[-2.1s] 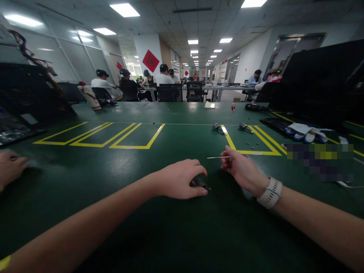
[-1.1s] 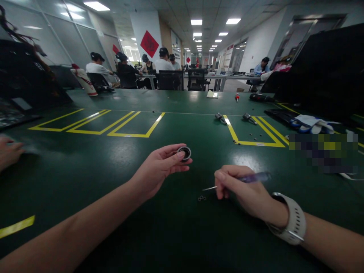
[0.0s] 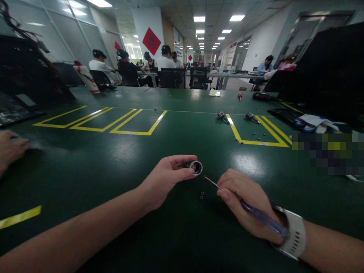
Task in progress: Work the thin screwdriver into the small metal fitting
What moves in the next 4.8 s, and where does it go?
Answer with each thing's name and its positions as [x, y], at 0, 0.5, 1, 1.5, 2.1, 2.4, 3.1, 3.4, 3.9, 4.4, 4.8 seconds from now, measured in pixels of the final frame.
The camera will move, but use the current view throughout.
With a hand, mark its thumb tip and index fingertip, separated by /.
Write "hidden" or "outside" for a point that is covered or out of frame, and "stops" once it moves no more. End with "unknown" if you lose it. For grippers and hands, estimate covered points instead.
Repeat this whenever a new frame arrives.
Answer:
small cylindrical metal fitting: [195, 168] [198, 175] [196, 176] [197, 176] [196, 175] [196, 175] [195, 168] [196, 166] [199, 172] [199, 176] [197, 175]
thin purple-handled screwdriver: [243, 205] [230, 208] [229, 213] [227, 212] [229, 205] [226, 207] [232, 185] [229, 201] [234, 206] [232, 210] [240, 201]
left hand: [199, 171]/[198, 158] [202, 182]/[203, 166] [200, 178]/[200, 167] [201, 178]/[201, 168] [198, 176]/[200, 167] [199, 177]/[201, 168] [197, 169]/[197, 160] [197, 168]/[198, 158] [202, 176]/[204, 162] [202, 175]/[204, 166] [201, 174]/[203, 167]
right hand: [221, 191]/[219, 201] [207, 198]/[205, 200] [204, 201]/[204, 204] [204, 196]/[204, 203] [205, 193]/[205, 201] [203, 194]/[203, 202] [209, 176]/[215, 197] [207, 188]/[213, 204] [211, 188]/[209, 195] [208, 191]/[208, 200] [216, 184]/[214, 197]

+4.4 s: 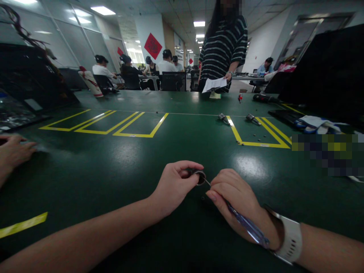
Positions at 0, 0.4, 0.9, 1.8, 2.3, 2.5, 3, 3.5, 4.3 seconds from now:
small cylindrical metal fitting: [200, 177] [198, 177] [196, 170] [196, 170] [196, 170] [196, 170] [198, 171] [202, 178] [198, 169]
thin purple-handled screwdriver: [232, 210] [239, 201] [233, 187] [226, 192] [222, 198] [233, 198] [236, 205] [230, 204] [232, 199]
left hand: [203, 176]/[205, 168] [202, 175]/[204, 169] [201, 174]/[200, 161] [199, 171]/[197, 162] [198, 171]/[196, 162] [199, 171]/[197, 161] [200, 173]/[199, 163] [202, 177]/[207, 169] [199, 179]/[203, 161]
right hand: [209, 192]/[209, 200] [216, 185]/[214, 197] [211, 179]/[218, 203] [205, 185]/[210, 202] [200, 195]/[207, 208] [208, 186]/[219, 210] [214, 189]/[212, 198] [209, 192]/[205, 195] [211, 188]/[210, 194]

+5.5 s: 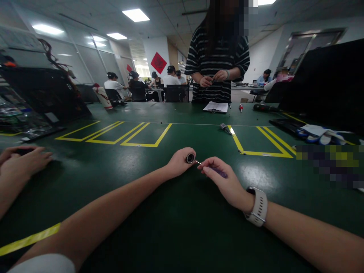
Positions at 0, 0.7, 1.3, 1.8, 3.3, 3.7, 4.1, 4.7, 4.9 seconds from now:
right hand: [204, 168]/[201, 168] [210, 162]/[206, 165] [209, 165]/[205, 168] [207, 167]/[203, 171] [211, 164]/[207, 168] [209, 165]/[204, 168] [207, 166]/[202, 169] [211, 163]/[207, 166] [206, 166]/[202, 170]

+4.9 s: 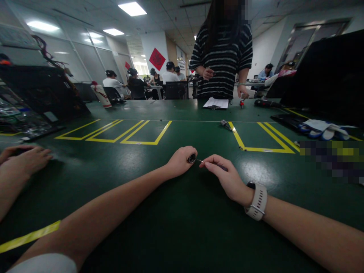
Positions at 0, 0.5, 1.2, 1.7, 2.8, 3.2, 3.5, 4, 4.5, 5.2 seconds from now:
right hand: [206, 163]/[202, 166] [212, 159]/[207, 162] [212, 159]/[207, 163] [212, 159]/[208, 163] [208, 162]/[203, 167] [212, 159]/[207, 163] stops

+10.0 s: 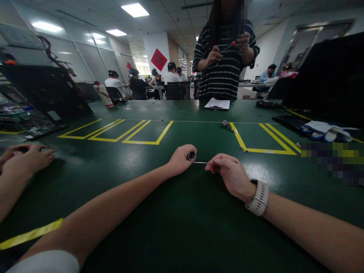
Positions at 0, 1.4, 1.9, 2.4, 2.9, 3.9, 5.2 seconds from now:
right hand: [214, 161]/[212, 164] [206, 163]/[202, 167] [207, 162]/[202, 164] [206, 165]/[201, 167] [208, 162]/[204, 165] [207, 165]/[201, 166] [211, 160]/[208, 163]

